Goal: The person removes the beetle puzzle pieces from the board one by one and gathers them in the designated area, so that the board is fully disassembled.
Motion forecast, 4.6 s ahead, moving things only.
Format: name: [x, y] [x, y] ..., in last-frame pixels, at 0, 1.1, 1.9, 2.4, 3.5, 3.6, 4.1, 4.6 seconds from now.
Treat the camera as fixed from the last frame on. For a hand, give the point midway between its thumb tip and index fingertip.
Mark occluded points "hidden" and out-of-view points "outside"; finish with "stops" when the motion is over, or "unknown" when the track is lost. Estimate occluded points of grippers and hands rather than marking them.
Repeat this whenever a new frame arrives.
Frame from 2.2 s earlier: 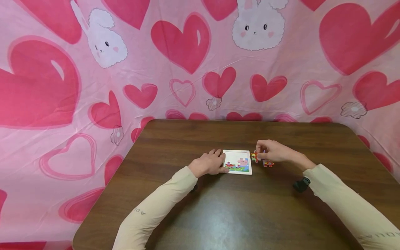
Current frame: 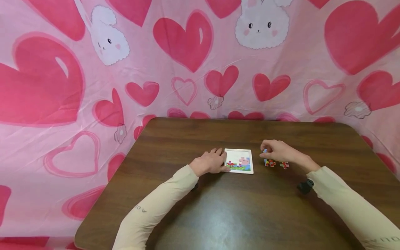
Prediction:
pink puzzle piece: [245, 160] [245, 160] [244, 161] [246, 158] [282, 160] [287, 161] [297, 164] [298, 165]
right hand: [263, 155] [248, 164] [246, 164] [248, 160] [287, 161] [290, 162] [300, 165] [300, 165]

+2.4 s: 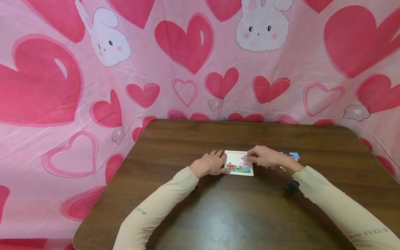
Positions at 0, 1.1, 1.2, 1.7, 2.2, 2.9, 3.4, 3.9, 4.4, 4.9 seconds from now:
pink puzzle piece: [246, 160] [282, 162] [286, 163] [297, 166] stops
right hand: [248, 162] [287, 163] [289, 164] [299, 167] [299, 166] [272, 158] [255, 155] [241, 162] [234, 169] [233, 169]

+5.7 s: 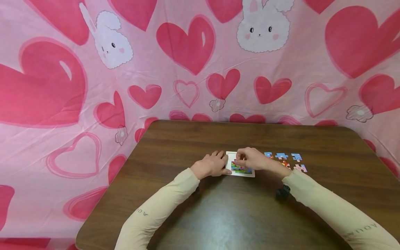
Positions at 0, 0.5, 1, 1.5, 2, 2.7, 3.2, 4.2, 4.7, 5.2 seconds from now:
red and green corner puzzle piece: [237, 165] [249, 167] [265, 173] [273, 178] stops
green edge puzzle piece: [241, 172] [241, 172] [241, 172] [241, 172] [241, 172] [241, 172] [239, 170] [239, 170] [242, 169] [254, 168]
right hand: [238, 165] [253, 166] [268, 172] [275, 177] [272, 176] [250, 169] [243, 171] [243, 170] [246, 169] [260, 169]

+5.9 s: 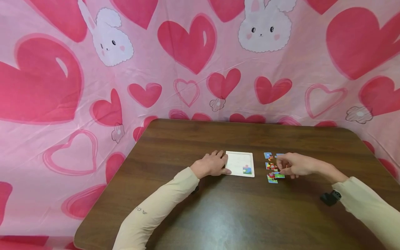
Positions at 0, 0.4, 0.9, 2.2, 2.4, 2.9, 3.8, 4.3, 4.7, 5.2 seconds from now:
green edge puzzle piece: [279, 175] [287, 179] stops
blue, green and pink corner puzzle piece: [247, 169] [247, 169] [247, 169] [247, 169] [247, 169] [248, 170] [247, 169] [250, 166] [262, 163] [279, 169]
right hand: [283, 173] [290, 177] [292, 178] [261, 166] [256, 167] [250, 172] [250, 172] [254, 166] [266, 164] [284, 169]

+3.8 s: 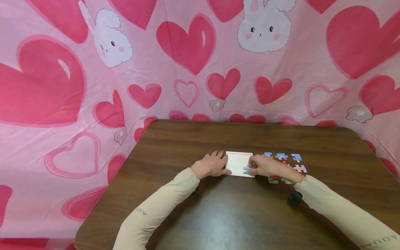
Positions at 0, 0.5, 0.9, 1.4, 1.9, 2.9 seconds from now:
blue, green and pink corner puzzle piece: [248, 169] [250, 166] [262, 163] [280, 170] [299, 178] hidden
right hand: [250, 172] [254, 167] [267, 164] [284, 169] [300, 175] unknown

